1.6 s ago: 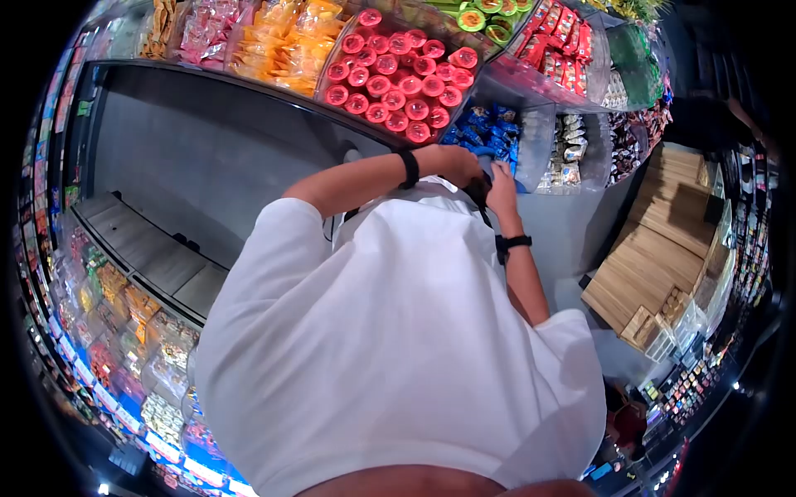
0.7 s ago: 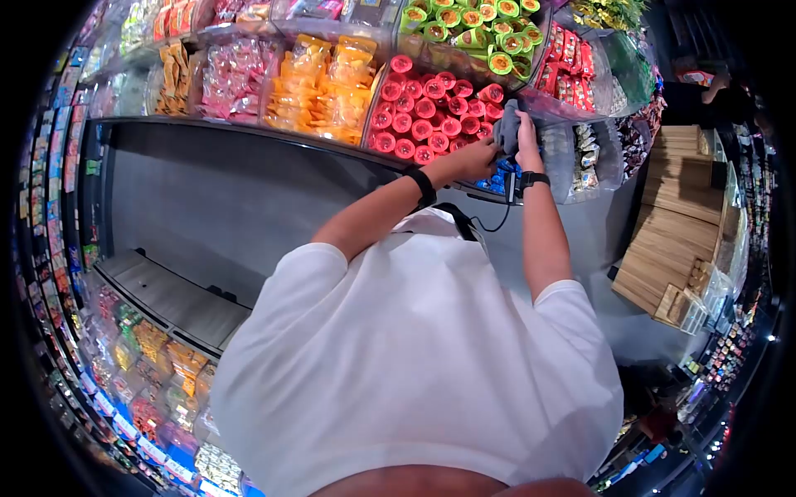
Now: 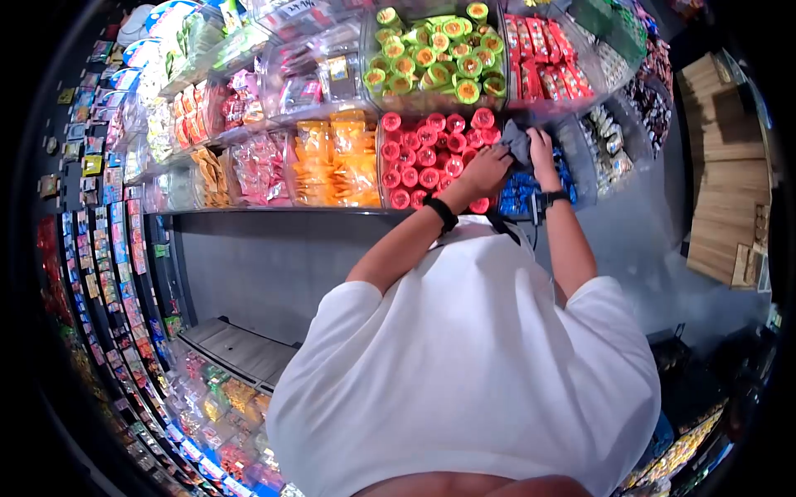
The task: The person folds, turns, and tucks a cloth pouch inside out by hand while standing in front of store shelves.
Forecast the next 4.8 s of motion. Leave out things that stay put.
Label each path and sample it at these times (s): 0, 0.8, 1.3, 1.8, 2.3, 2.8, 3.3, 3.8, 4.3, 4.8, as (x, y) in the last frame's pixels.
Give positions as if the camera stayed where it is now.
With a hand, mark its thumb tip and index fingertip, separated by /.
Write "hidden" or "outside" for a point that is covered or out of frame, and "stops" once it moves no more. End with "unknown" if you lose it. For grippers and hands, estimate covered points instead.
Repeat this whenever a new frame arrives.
blue and gray cloth: (516, 143) (534, 136) (546, 193) (483, 225) (342, 207) (362, 204) (361, 216) (420, 217) (473, 221) (346, 217)
left hand: (506, 174)/(510, 159) (549, 156)/(536, 144) (553, 203)/(537, 211) (464, 240)/(459, 229) (338, 233)/(337, 217) (369, 219)/(372, 208) (352, 220)/(351, 214) (417, 219)/(422, 217) (467, 219)/(473, 218) (344, 214)/(347, 211)
right hand: (530, 127)/(525, 129) (543, 130)/(542, 125) (549, 179)/(545, 173) (486, 214)/(495, 207) (348, 226)/(347, 216) (369, 233)/(364, 220) (374, 227)/(376, 224) (423, 232)/(427, 223) (468, 228)/(477, 221) (340, 225)/(349, 220)

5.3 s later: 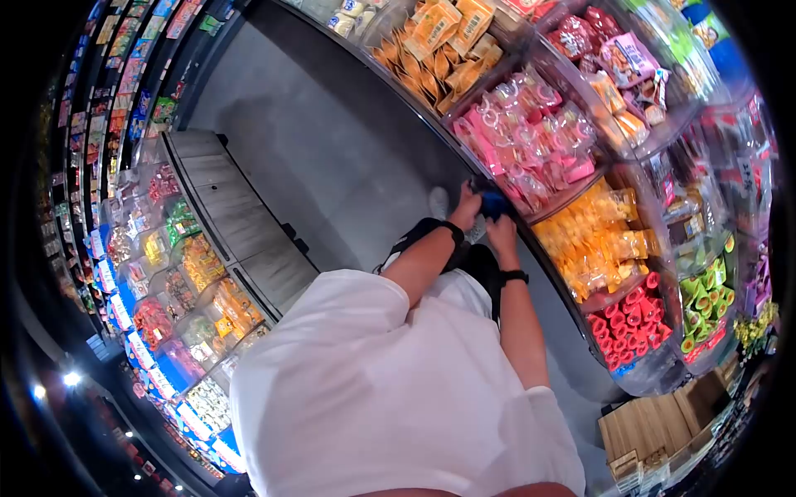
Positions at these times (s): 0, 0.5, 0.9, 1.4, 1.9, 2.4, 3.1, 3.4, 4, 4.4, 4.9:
blue and gray cloth: (491, 201) (443, 141) (394, 85) (337, 46) (334, 44) (294, 13) outside outside outside outside outside
left hand: (478, 191)/(479, 180) (431, 137)/(433, 138) (384, 83)/(385, 85) (328, 41)/(332, 42) (332, 34)/(329, 44) (287, 10)/(290, 14) outside outside outside outside outside
right hand: (486, 216)/(494, 213) (431, 151)/(444, 160) (374, 95)/(387, 99) (324, 53)/(336, 58) (317, 45)/(332, 48) (281, 19)/(291, 23) (256, 6)/(264, 5) outside outside outside outside

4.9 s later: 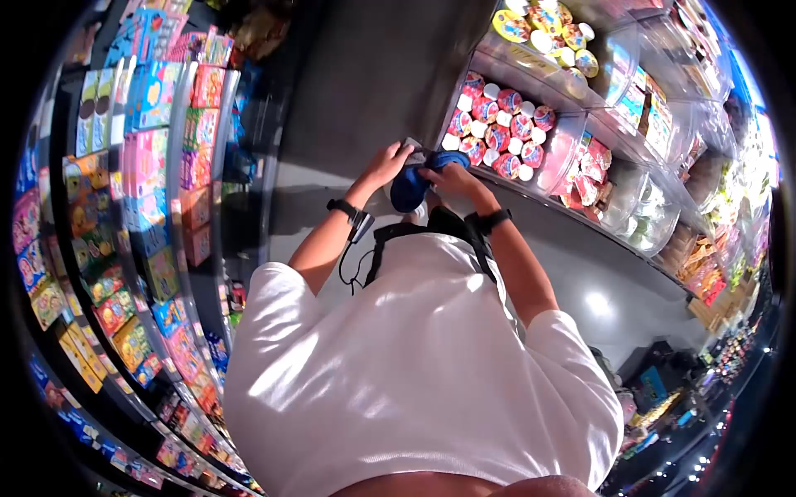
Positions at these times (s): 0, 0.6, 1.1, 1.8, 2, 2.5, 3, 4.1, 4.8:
blue and gray cloth: (420, 178) (462, 84) (458, 92) (446, 121) (455, 83) (442, 122) (457, 49) (454, 145) (592, 160)
left hand: (413, 144)/(408, 143) (460, 60)/(446, 62) (461, 84)/(441, 79) (442, 116)/(436, 108) (457, 75)/(458, 66) (429, 119)/(445, 103) (448, 68)/(470, 36) (439, 158)/(467, 119) (578, 163)/(597, 138)
right hand: (428, 173)/(440, 177) (466, 74)/(480, 75) (457, 106)/(465, 96) (435, 131)/(454, 126) (449, 97)/(467, 97) (437, 130)/(453, 133) (469, 60)/(482, 64) (461, 159)/(465, 149) (596, 177)/(600, 176)

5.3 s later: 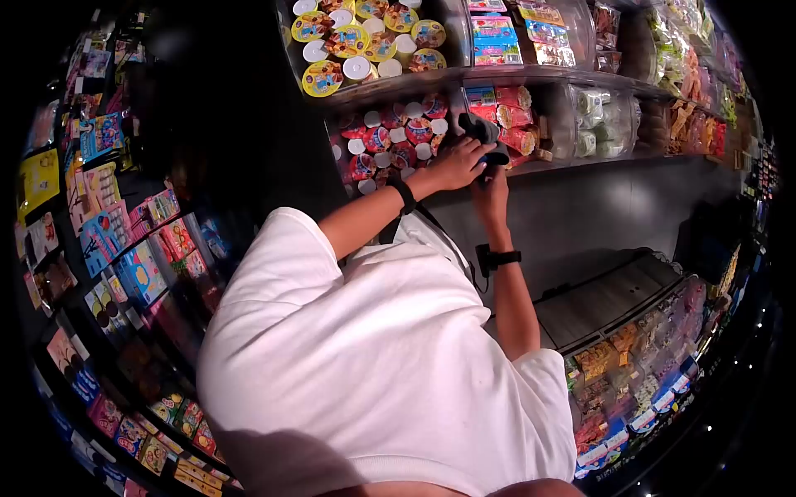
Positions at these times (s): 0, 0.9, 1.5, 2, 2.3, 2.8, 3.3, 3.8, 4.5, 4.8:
blue and gray cloth: (481, 139) (480, 127) (585, 142) (587, 100) (580, 107) (574, 128) (575, 122) (654, 85) (625, 75) (593, 77)
left hand: (485, 164)/(494, 142) (490, 139)/(486, 123) (564, 135)/(557, 127) (587, 104)/(573, 90) (564, 114)/(564, 99) (579, 116)/(563, 117) (575, 132)/(555, 117) (628, 90)/(619, 75) (593, 23)/(598, 4) (606, 13)/(600, 2)
right hand: (475, 173)/(489, 161) (486, 167)/(489, 157) (598, 157)/(608, 143) (579, 117)/(593, 99) (577, 124)/(588, 107) (570, 134)/(582, 119) (579, 140)/(585, 122) (652, 97)/(658, 80) (626, 68)/(617, 56) (588, 60)/(576, 46)

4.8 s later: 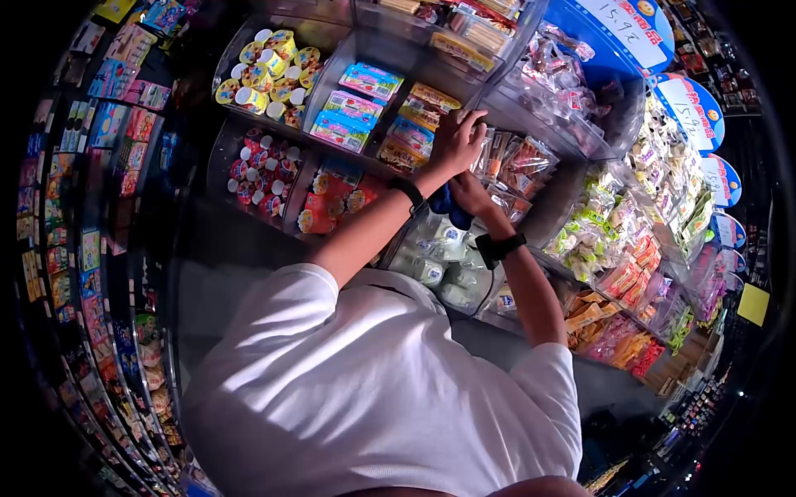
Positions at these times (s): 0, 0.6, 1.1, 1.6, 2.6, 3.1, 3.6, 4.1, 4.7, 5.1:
blue and gray cloth: (449, 203) (467, 126) (481, 139) (471, 115) (464, 125) (438, 152) (451, 185) (411, 188) (333, 80) (267, 105)
left hand: (484, 129)/(483, 115) (461, 118)/(470, 103) (477, 106)/(476, 104) (450, 83)/(433, 93) (466, 117)/(450, 103) (444, 155)/(435, 136) (432, 195)/(442, 173) (390, 201)/(409, 185) (329, 97)/(331, 69) (301, 130)/(305, 105)
right hand: (450, 182)/(452, 165) (468, 124)/(481, 114) (435, 172)/(455, 145) (442, 167)/(466, 138) (432, 170)/(469, 147) (418, 191)/(446, 155) outside outside (141, 456)/outside (227, 135)/(226, 120)

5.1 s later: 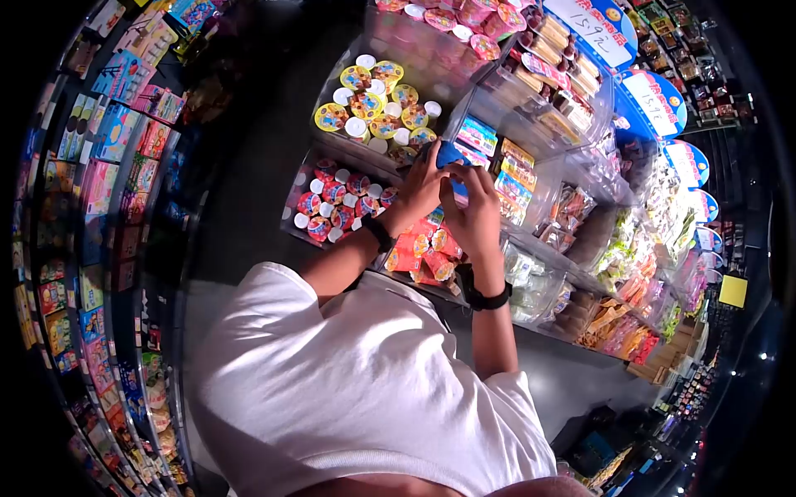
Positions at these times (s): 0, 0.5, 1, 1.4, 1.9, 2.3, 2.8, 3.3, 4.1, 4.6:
blue and gray cloth: (450, 159) (468, 106) (458, 127) (456, 132) (433, 169) (448, 189) (550, 260) (552, 294) (540, 293) (568, 343)
left hand: (448, 182)/(462, 161) (468, 112)/(466, 77) (461, 131)/(449, 123) (453, 142)/(446, 135) (426, 185)/(422, 173) (439, 206)/(432, 195) (528, 265)/(523, 246) (543, 293)/(545, 280) (544, 291)/(559, 276) (591, 341)/(593, 342)
right hand: (450, 191)/(456, 177) (467, 103)/(482, 109) (465, 119)/(470, 130) (455, 131)/(472, 135) (437, 175)/(449, 156) (450, 199)/(463, 181) (563, 267)/(572, 262) (579, 295)/(570, 302) (556, 304)/(554, 309) (523, 320)/(527, 304)

